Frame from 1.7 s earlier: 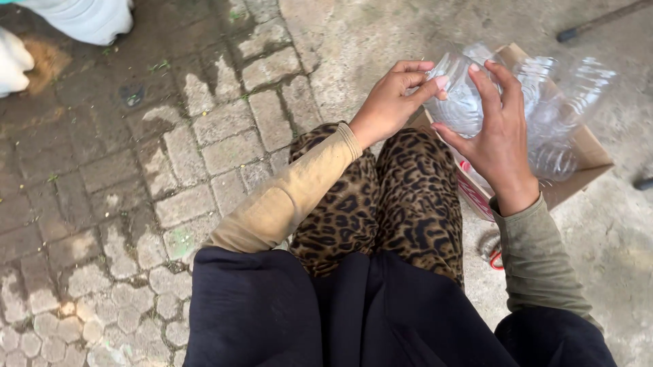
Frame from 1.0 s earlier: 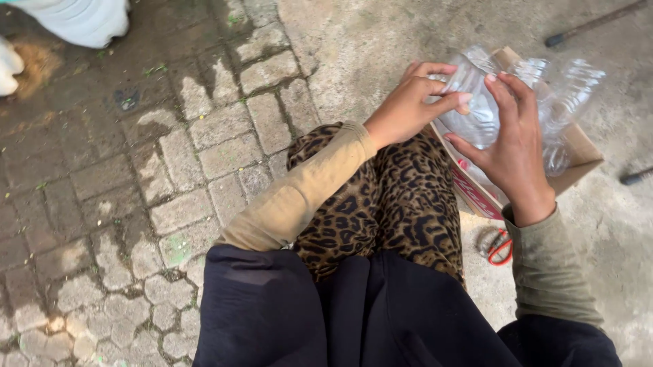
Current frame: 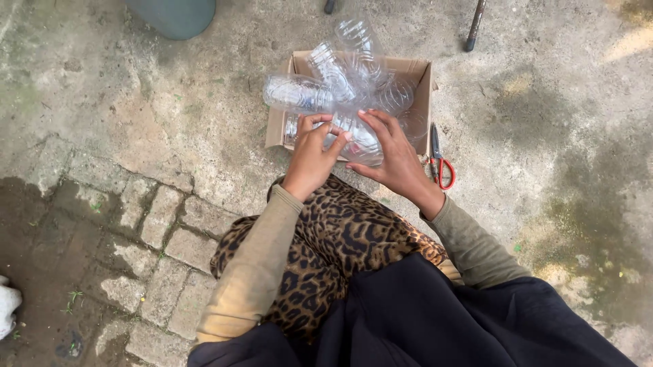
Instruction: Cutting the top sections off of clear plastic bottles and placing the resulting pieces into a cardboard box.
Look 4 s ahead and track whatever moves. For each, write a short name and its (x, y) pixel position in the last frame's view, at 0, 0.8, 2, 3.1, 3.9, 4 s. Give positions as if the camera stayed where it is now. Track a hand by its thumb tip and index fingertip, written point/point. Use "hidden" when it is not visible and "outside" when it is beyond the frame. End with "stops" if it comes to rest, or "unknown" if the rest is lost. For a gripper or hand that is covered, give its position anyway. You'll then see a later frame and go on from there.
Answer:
clear bottle top with red cap: (359, 138) (469, 103) (446, 109) hidden (424, 123) (424, 123)
left hand: (350, 137)/(342, 138) (311, 115)/(304, 101) (320, 103)/(313, 88) (304, 101)/(295, 109) (259, 109)/(232, 91) (242, 98)/(213, 78)
right hand: (347, 171)/(360, 113) (457, 101)/(491, 98) (428, 104)/(446, 99) (437, 100)/(433, 97) (345, 129)/(339, 128) (337, 125)/(331, 125)

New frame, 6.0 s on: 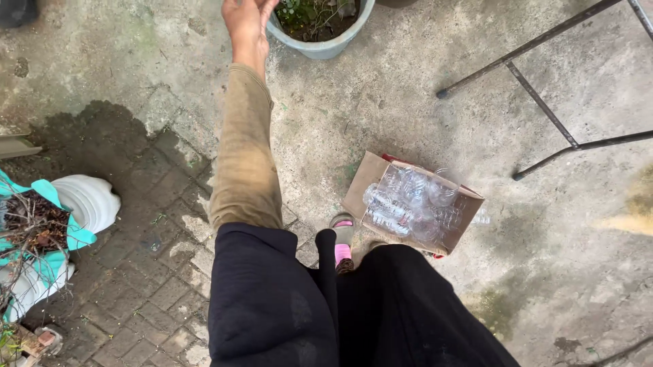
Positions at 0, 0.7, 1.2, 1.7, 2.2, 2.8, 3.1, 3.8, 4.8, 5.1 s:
clear bottle top with red cap: (481, 219) (481, 219) (481, 219) (481, 219) (481, 219) (481, 219) (481, 219) hidden (523, 231) (534, 239)
left hand: outside (268, 27)/(251, 22) (329, 192)/(327, 187) (439, 288)/(431, 276) (457, 294)/(452, 283) (441, 313)/(438, 298) (440, 315)/(439, 302) (452, 328)/(450, 314) outside/(541, 354) (529, 344)/(532, 325)
right hand: (453, 334)/(449, 333) outside outside (467, 365)/(464, 356) outside outside outside outside (507, 226)/(524, 228) (527, 239)/(522, 239)

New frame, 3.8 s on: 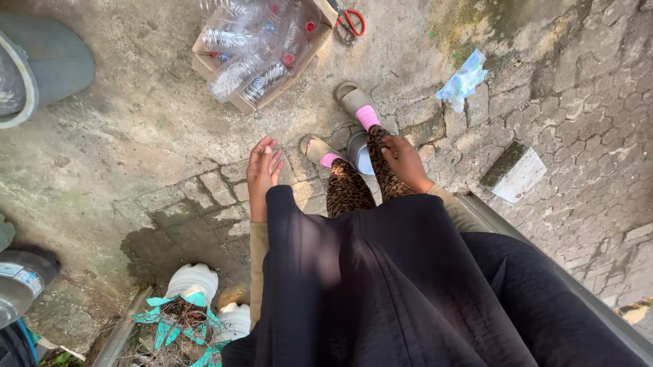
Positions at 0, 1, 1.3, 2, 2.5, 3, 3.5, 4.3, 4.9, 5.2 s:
clear round cut bottle piece: hidden hidden hidden hidden hidden hidden hidden (232, 4) (204, 1) outside
left hand: (266, 148)/(266, 138) (393, 74)/(382, 45) (362, 56)/(350, 37) (226, 12)/(206, 9) outside outside (431, 108)/(429, 90) (225, 12)/outside (214, 6)/(207, 20) outside
right hand: (383, 150)/(384, 141) outside outside outside outside outside outside outside outside outside

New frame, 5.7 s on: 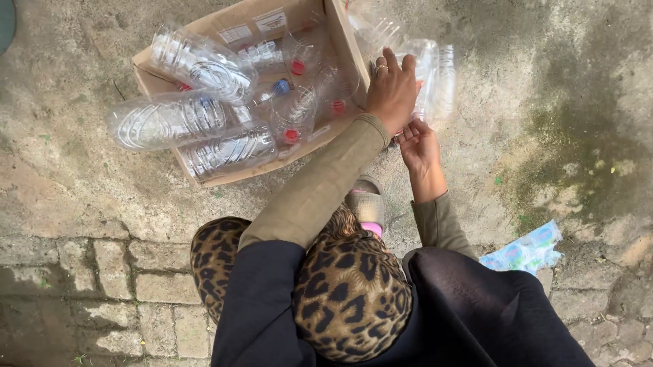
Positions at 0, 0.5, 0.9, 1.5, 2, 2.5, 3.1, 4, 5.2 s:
clear bottle top with red cap: (374, 34) (374, 34) (374, 34) (374, 34) (374, 34) (374, 34) (374, 34) (248, 24) hidden
clear ribbed bottle section: (444, 84) (418, 99) (429, 98) (429, 101) (454, 78) (454, 78) (454, 78) (337, 15) (167, 38)
clear cut bottle body: (418, 73) (466, 52) (466, 52) (466, 52) (466, 52) outside outside (333, 135) (166, 123)
left hand: (422, 81)/(405, 61) (416, 84)/(406, 74) (405, 94)/(409, 68) (401, 87)/(408, 60) (402, 83)/(410, 56) (405, 79)/(415, 51) (419, 79)/(416, 89) (243, 45)/outside (153, 51)/(117, 16)
right hand: (418, 117)/(413, 111) (431, 126)/(431, 120) (447, 125)/(442, 122) (462, 126)/(452, 129) (500, 82)/(487, 106) (501, 10)/outside (547, 58)/(515, 50) (435, 56)/outside (148, 94)/(149, 16)

